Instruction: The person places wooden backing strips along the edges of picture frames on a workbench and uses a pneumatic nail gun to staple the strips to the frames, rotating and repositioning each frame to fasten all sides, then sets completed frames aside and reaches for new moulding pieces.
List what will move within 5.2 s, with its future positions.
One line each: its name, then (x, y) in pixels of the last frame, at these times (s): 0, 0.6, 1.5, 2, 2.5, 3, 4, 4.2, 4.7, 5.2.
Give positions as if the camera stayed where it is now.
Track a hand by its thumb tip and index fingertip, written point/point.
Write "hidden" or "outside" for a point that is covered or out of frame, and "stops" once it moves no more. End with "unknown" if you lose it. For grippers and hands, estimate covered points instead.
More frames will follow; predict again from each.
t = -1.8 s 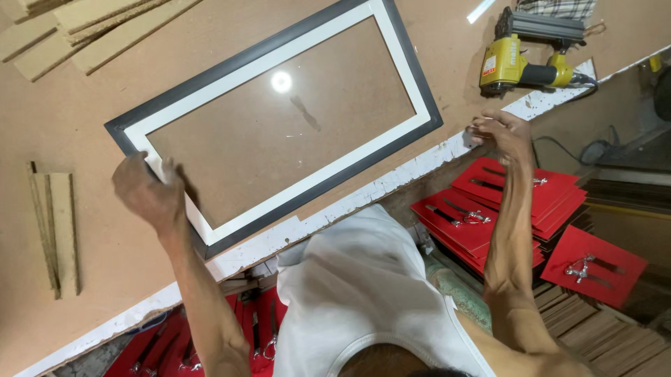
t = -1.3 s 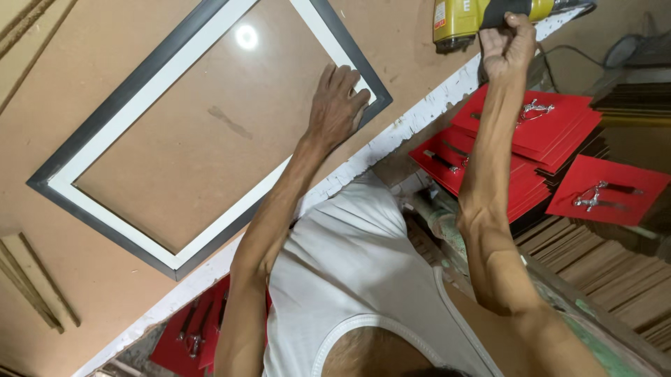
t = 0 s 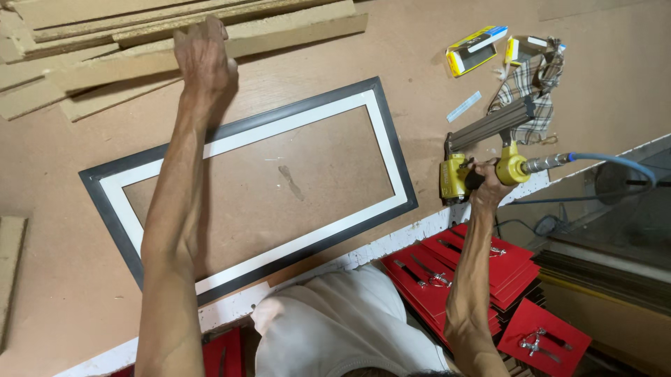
black picture frame with white border and glass: (257, 186) (257, 186) (257, 186) (257, 186) (257, 186) (257, 186) (222, 213) (239, 201) (250, 201) (259, 198)
yellow pneumatic nail gun: (488, 159) (485, 162) (483, 168) (477, 154) (472, 166) (389, 138) (354, 156) (323, 163) (314, 162) (279, 181)
long wooden strip: (210, 50) (226, 81) (237, 129) (253, 116) (236, 138) (220, 147) (235, 137) (250, 132) (263, 134) (263, 126)
left hand: (216, 55)/(223, 32) (239, 86)/(231, 77) (244, 131)/(244, 128) (282, 108)/(288, 100) (288, 117)/(301, 106) (296, 121)/(300, 116) (281, 123)/(288, 110) (238, 144)/(243, 132) (246, 141)/(251, 133) (211, 143)/(216, 135)
right hand: (486, 161)/(498, 156) (483, 157)/(494, 154) (485, 158)/(487, 159) (486, 149)/(511, 135) (476, 171)/(491, 158) (393, 141)/(398, 135) (357, 161)/(358, 154) (326, 168)/(326, 164) (322, 170)/(320, 171) (285, 187)/(284, 183)

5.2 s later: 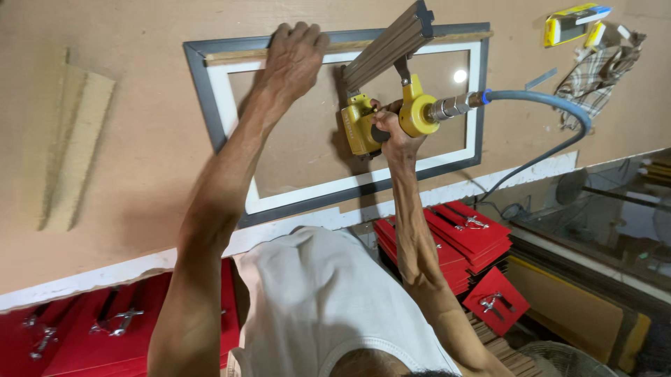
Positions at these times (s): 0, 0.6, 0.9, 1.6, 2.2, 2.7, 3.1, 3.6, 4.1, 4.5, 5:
black picture frame with white border and glass: (346, 120) (352, 121) (357, 120) (364, 111) (335, 96) stops
yellow pneumatic nail gun: (388, 105) (324, 105) (327, 113) (403, 149) (445, 123) (442, 115) (435, 109) (437, 92) (302, 48) (287, 51) (293, 47)
long wooden strip: (351, 47) (322, 40) (323, 40) (335, 54) (375, 85) stops
short wooden strip: (89, 147) (89, 147) (89, 147) (89, 147) (70, 141) (98, 145) (199, 144) (221, 122) (228, 125) (233, 123) (233, 121)
left hand: (305, 50)/(313, 43) (252, 65)/(265, 51) (249, 65)/(265, 50) (260, 54)/(269, 37) (68, 129)/(31, 122) (91, 140)/(69, 129) (202, 155)/(186, 136) (231, 128)/(210, 113) (240, 128)/(212, 111) (241, 122)/(218, 107) (240, 123)/(220, 108)
right hand: (387, 113)/(388, 109) (324, 113)/(326, 113) (327, 123)/(331, 126) (405, 160)/(412, 150) (446, 138)/(454, 134) (442, 129)/(451, 123) (436, 126)/(445, 120) (439, 110)/(447, 105) (318, 66)/(323, 59) (304, 66)/(308, 64) (309, 59)/(312, 59)

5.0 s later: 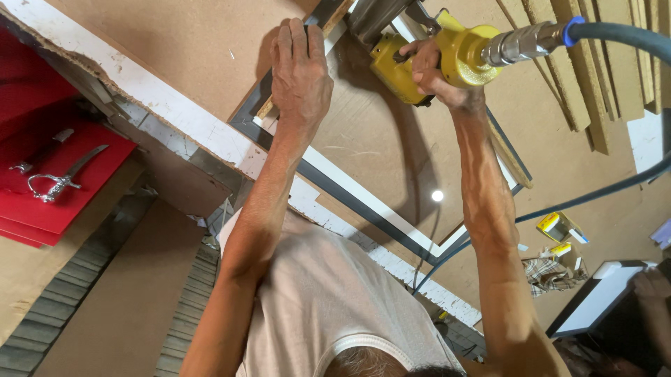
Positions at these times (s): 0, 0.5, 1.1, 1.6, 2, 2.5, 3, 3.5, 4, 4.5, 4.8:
black picture frame with white border and glass: (383, 126) (383, 119) (379, 121) (391, 140) (368, 120) outside (481, 205) (386, 175) (395, 179) stops
yellow pneumatic nail gun: (425, 52) (377, 98) (371, 102) (429, 179) (467, 286) (460, 275) (467, 280) (468, 288) (474, 294) (472, 292) (472, 288)
long wooden strip: (500, 145) (435, 97) (427, 98) (475, 128) (448, 85) outside (468, 268) (351, 234) (342, 229) stops
short wooden strip: (309, 50) (306, 55) (308, 52) (304, 45) (277, 15) (432, 131) (581, 244) (459, 242) (464, 240) stops
long wooden strip: hidden hidden hidden hidden (493, 3) (493, 3) (493, 3) (493, 3) outside outside (471, 37)
left hand: (309, 59)/(310, 29) (280, 91)/(279, 72) (282, 86)/(280, 70) (276, 81)/(274, 71) (263, 53)/(259, 20) outside (540, 196)/(547, 200) (477, 204)/(478, 212) (505, 18)/outside (495, 21)/outside (474, 51)/(489, 26)
right hand: (424, 74)/(428, 76) (374, 129)/(386, 131) (369, 128)/(381, 132) (416, 203)/(428, 206) (463, 287)/(475, 288) (455, 275)/(462, 276) (465, 281)/(473, 283) (472, 289)/(480, 292) (480, 297)/(485, 300) (479, 296)/(483, 298) (474, 294)/(478, 298)

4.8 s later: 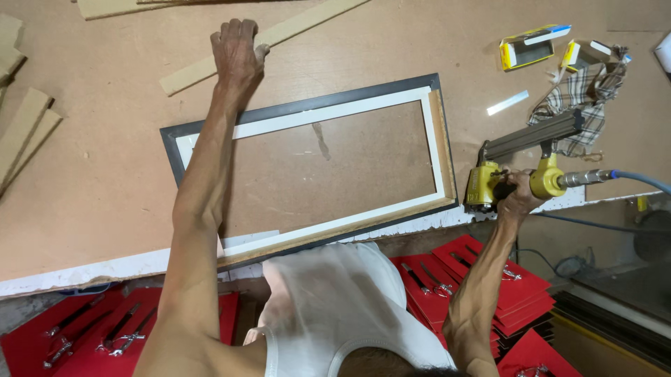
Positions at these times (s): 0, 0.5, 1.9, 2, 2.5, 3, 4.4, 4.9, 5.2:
black picture frame with white border and glass: (315, 171) (315, 171) (315, 171) (315, 171) (315, 171) (315, 171) (315, 171) (290, 173) (293, 171)
yellow pneumatic nail gun: (514, 170) (515, 174) (513, 177) (513, 179) (515, 179) (516, 153) (411, 151) (387, 145) (385, 148)
short wooden strip: (443, 145) (443, 145) (443, 145) (443, 145) (443, 145) (443, 145) hidden (443, 128) (440, 131)
long wooden strip: (270, 38) (218, 13) (303, 109) (303, 118) (304, 115) (312, 110) (282, 123) (280, 123) (289, 119)
left hand: (275, 43)/(261, 24) (246, 41)/(236, 16) (300, 107)/(303, 104) (301, 118)/(305, 115) (296, 118)/(308, 109) (311, 113)/(318, 101) (307, 127)/(314, 116) (318, 123)/(320, 116) (315, 127)/(320, 117)
right hand: (521, 172)/(529, 171) (521, 172)/(526, 174) (519, 177)/(525, 176) (519, 177)/(524, 176) (520, 179)/(523, 178) (527, 161)/(531, 164) (412, 162)/(416, 161) (386, 156)/(392, 156) (381, 160)/(386, 158)

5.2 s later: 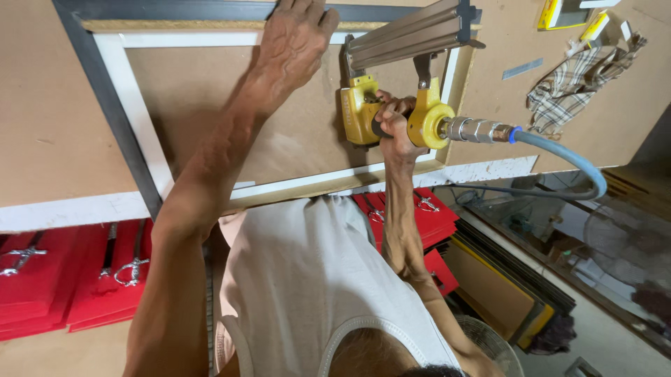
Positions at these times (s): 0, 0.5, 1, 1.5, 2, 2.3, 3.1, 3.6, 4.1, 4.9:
black picture frame with white border and glass: (278, 103) (290, 111) (279, 99) (299, 91) (245, 114) stops
yellow pneumatic nail gun: (398, 99) (313, 96) (306, 102) (332, 104) (361, 77) (359, 57) (320, 42) (333, 35) outside outside
long wooden strip: (309, 188) (308, 188) (308, 185) (310, 186) (275, 189) stops
short wooden strip: (457, 89) (442, 104) (437, 92) (445, 89) (443, 105) stops
long wooden strip: (283, 25) (280, 24) (273, 17) (299, 16) (261, 14) stops
short wooden strip: hidden hidden hidden hidden outside outside (133, 88) (144, 95) (152, 84) (160, 86)
left hand: (309, 40)/(319, 26) (191, 24)/(200, 12) (217, 39)/(222, 10) (246, 25)/(251, 1) outside outside (153, 99)/(124, 81) (153, 93)/(123, 73) (161, 86)/(126, 67) (162, 75)/(127, 56)
right hand: (390, 112)/(397, 113) (303, 113)/(313, 102) (293, 122)/(301, 114) (331, 123)/(332, 118) (357, 88)/(371, 67) (355, 69)/(367, 51) (321, 68)/(326, 63) (330, 66)/(337, 54) (239, 26)/(245, 22) (248, 35)/(257, 30)

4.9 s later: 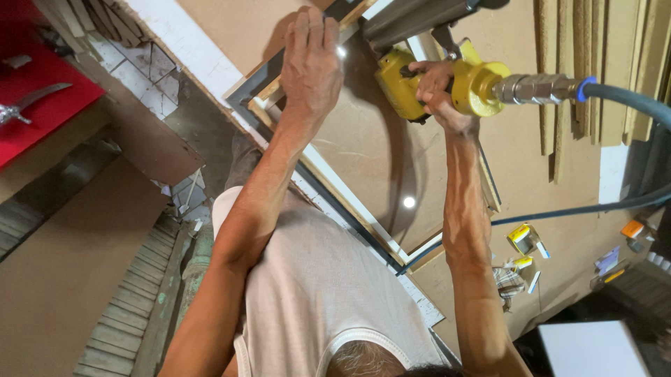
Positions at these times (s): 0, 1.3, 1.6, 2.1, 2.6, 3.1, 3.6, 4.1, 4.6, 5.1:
black picture frame with white border and glass: (367, 126) (363, 134) (399, 148) (404, 191) (447, 121) hidden hidden hidden hidden hidden
yellow pneumatic nail gun: (430, 65) (403, 144) (451, 256) (440, 280) stops
long wooden strip: (330, 186) (331, 204) (339, 191) (363, 241) (360, 192) hidden hidden hidden hidden hidden
short wooden strip: (428, 259) (456, 244) (477, 259) (487, 298) (518, 195) hidden hidden hidden hidden hidden
long wooden strip: (490, 183) (447, 107) (477, 140) (489, 178) (542, 63) hidden hidden hidden hidden hidden
short wooden strip: (317, 50) (322, 43) (301, 13) (303, 23) (319, 38) hidden hidden hidden hidden hidden
left hand: (325, 47)/(328, 16) (293, 77)/(292, 56) (269, 44)/(272, 24) (296, 57)/(318, 25) (281, 88)/outside unknown
right hand: (426, 95)/(434, 99) (398, 169)/(407, 165) (442, 269)/(453, 268) (421, 285)/(411, 276) (425, 212)/(425, 186) unknown

